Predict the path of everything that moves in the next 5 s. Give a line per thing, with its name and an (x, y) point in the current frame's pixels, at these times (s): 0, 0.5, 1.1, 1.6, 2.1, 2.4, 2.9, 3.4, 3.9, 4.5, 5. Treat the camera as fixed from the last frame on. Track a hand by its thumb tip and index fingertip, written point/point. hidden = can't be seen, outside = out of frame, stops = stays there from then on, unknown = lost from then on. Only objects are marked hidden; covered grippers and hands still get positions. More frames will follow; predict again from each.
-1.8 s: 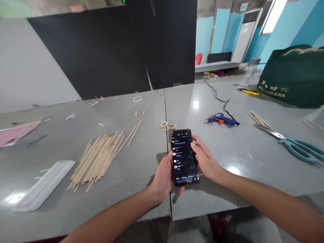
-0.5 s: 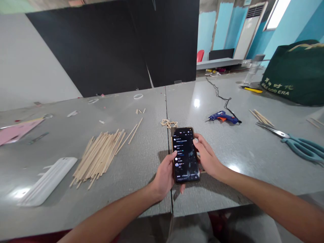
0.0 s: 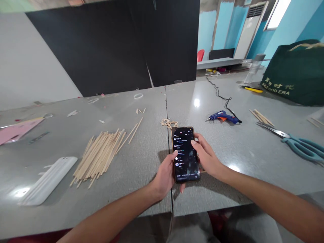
left hand: (180, 152)/(193, 155) (182, 155)/(193, 158) (182, 156)/(194, 158) (183, 169)/(188, 159) (181, 163)/(191, 158) (178, 152)/(194, 154) (177, 149)/(193, 150) stops

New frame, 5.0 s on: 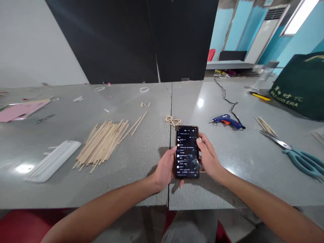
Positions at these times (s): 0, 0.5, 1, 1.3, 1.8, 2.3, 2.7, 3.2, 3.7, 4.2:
left hand: (178, 146)/(195, 150) (177, 147)/(195, 151) (177, 147)/(196, 152) (177, 147)/(196, 152) (177, 147)/(196, 152) (177, 147)/(196, 152) (177, 147)/(196, 151) (180, 148)/(196, 153) (190, 162)/(193, 159) (187, 162)/(192, 159)

